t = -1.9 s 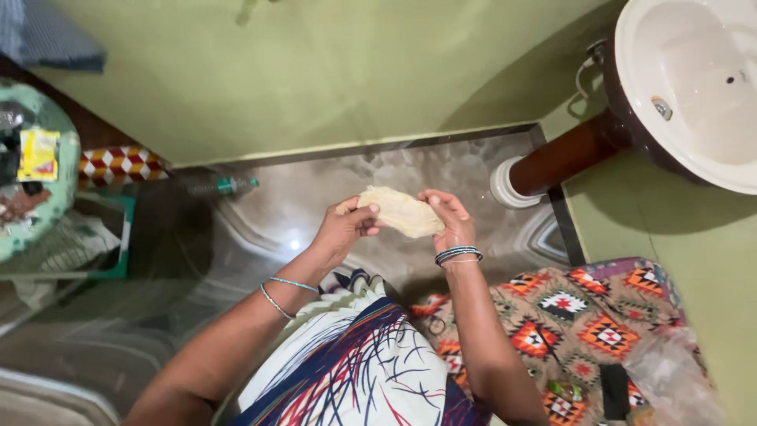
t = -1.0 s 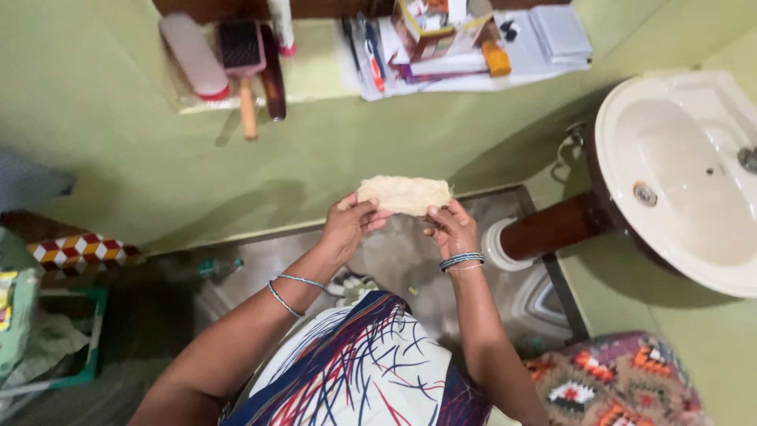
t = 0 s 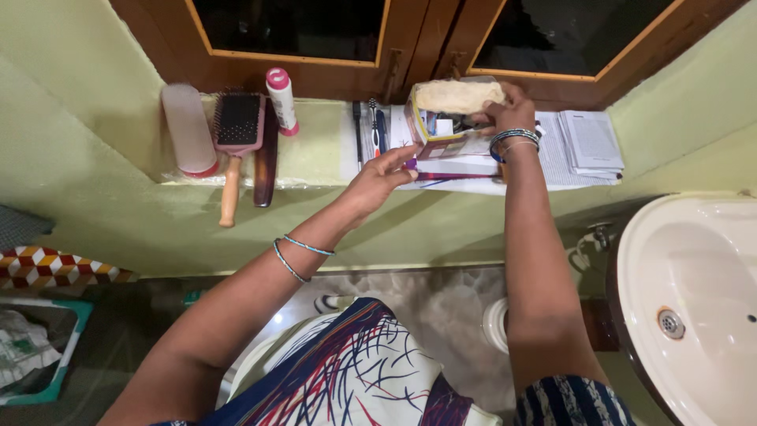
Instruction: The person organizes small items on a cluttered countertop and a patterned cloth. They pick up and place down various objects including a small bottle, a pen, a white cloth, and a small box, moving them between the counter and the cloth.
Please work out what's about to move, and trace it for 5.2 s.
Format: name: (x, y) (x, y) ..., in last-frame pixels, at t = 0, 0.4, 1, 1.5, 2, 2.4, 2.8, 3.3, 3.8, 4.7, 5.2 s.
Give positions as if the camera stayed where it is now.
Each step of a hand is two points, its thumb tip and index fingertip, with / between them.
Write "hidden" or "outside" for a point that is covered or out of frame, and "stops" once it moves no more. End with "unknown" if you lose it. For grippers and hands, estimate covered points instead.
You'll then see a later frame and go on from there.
left hand: (414, 175)/(418, 149) (407, 182)/(411, 161) (383, 236)/(384, 192) (346, 399)/(362, 351) outside outside outside outside outside outside outside
right hand: (486, 103)/(498, 86) (479, 109)/(484, 92) (448, 185)/(451, 161) (373, 373)/(373, 345) outside outside outside outside outside outside outside

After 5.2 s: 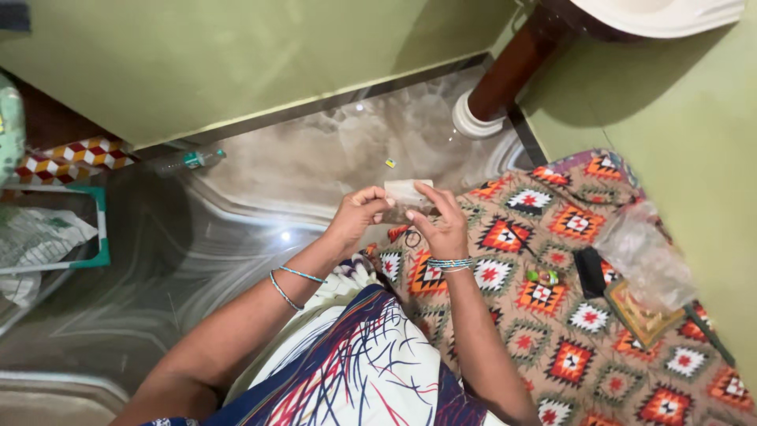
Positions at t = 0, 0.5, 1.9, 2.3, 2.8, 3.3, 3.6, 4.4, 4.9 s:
small clear plastic pouch: (407, 199) (383, 177) outside outside outside outside outside outside outside
left hand: (390, 203)/(392, 203) (373, 186)/(379, 171) outside outside outside outside outside outside outside
right hand: (409, 213)/(419, 184) (395, 186)/(398, 171) outside outside outside outside outside outside outside

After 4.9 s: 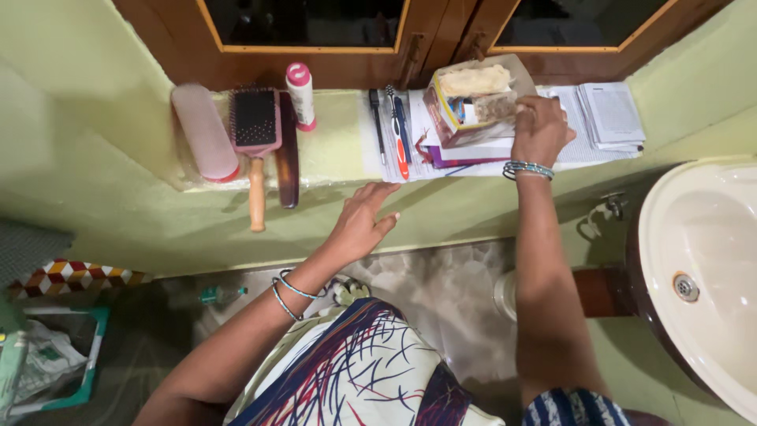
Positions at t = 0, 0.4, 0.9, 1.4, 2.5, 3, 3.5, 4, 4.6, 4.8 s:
left hand: (394, 219)/(396, 184) (385, 299)/(387, 255) outside/(383, 397) outside outside outside outside outside outside outside
right hand: (523, 113)/(521, 105) (468, 242)/(472, 221) (389, 424)/(392, 402) outside outside outside outside outside outside outside

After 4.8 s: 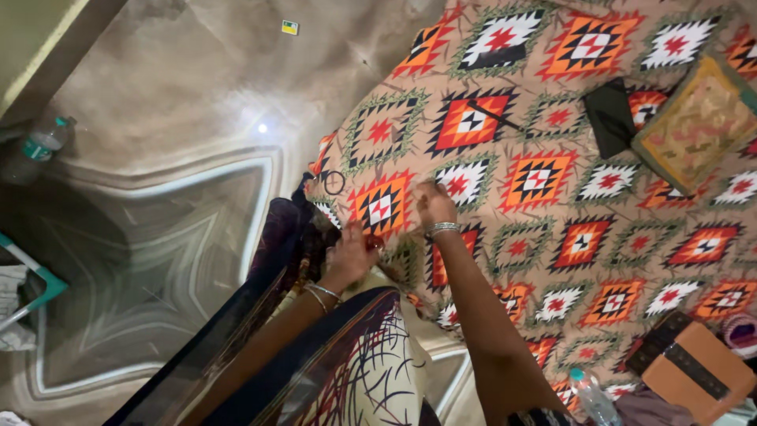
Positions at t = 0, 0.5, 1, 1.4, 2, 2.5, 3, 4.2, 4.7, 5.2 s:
small oil bottle with green cap: hidden hidden hidden hidden (304, 229) (304, 229) (306, 214) outside outside outside
black pen: (493, 115) (485, 112) (399, 200) (324, 295) (289, 376) (289, 311) (285, 259) (273, 391) (213, 421) outside
left hand: (375, 255)/(356, 223) (383, 253)/(373, 230) (347, 266)/(343, 254) (308, 312)/(307, 300) (280, 385)/(286, 384) (287, 323)/(287, 316) (283, 265)/(284, 258) (268, 423)/(266, 406) outside outside
right hand: (421, 200)/(419, 187) (485, 123)/(497, 104) (393, 211)/(396, 209) (318, 310)/(319, 300) (280, 395)/(277, 390) (312, 293)/(309, 293) (310, 218)/(305, 212) outside outside outside

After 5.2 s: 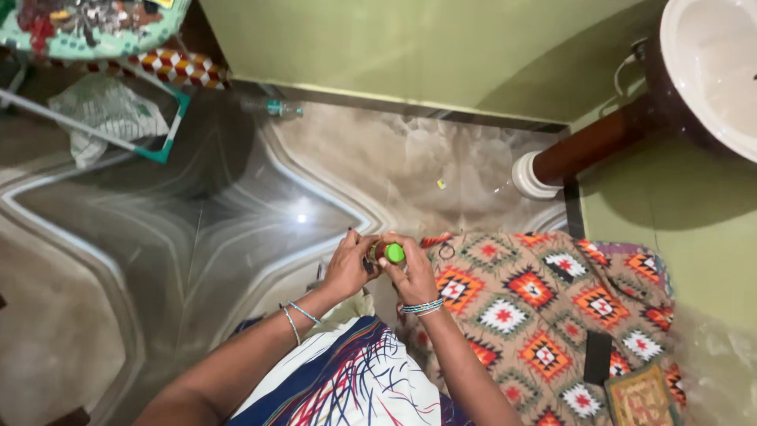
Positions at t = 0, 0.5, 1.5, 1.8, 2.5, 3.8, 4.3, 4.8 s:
small oil bottle with green cap: (383, 253) (394, 136) outside outside outside outside stops
black pen: (351, 234) (363, 134) outside outside outside outside outside outside
left hand: (379, 267)/(378, 236) (391, 157)/(391, 129) outside outside outside outside outside outside
right hand: (383, 260)/(388, 239) (394, 133)/(403, 110) outside outside outside outside outside outside

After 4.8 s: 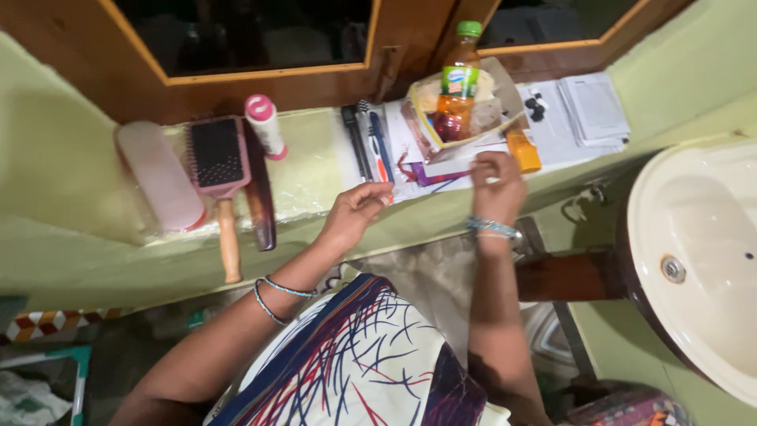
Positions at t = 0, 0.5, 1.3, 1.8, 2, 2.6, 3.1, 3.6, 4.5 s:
small bottle with wide orange cap: (520, 147) (527, 141) (488, 122) (484, 123) (483, 127) (483, 127) hidden hidden hidden
left hand: (384, 202)/(391, 189) (395, 208)/(403, 198) (387, 209)/(396, 203) (405, 232)/(409, 206) (413, 237)/(416, 195) (426, 294)/(427, 237) outside/(340, 381) outside outside
right hand: (479, 165)/(480, 156) (520, 161)/(552, 139) (471, 144)/(507, 125) (481, 151)/(512, 129) (479, 180)/(503, 155) (407, 307)/(448, 234) outside/(359, 366) outside outside

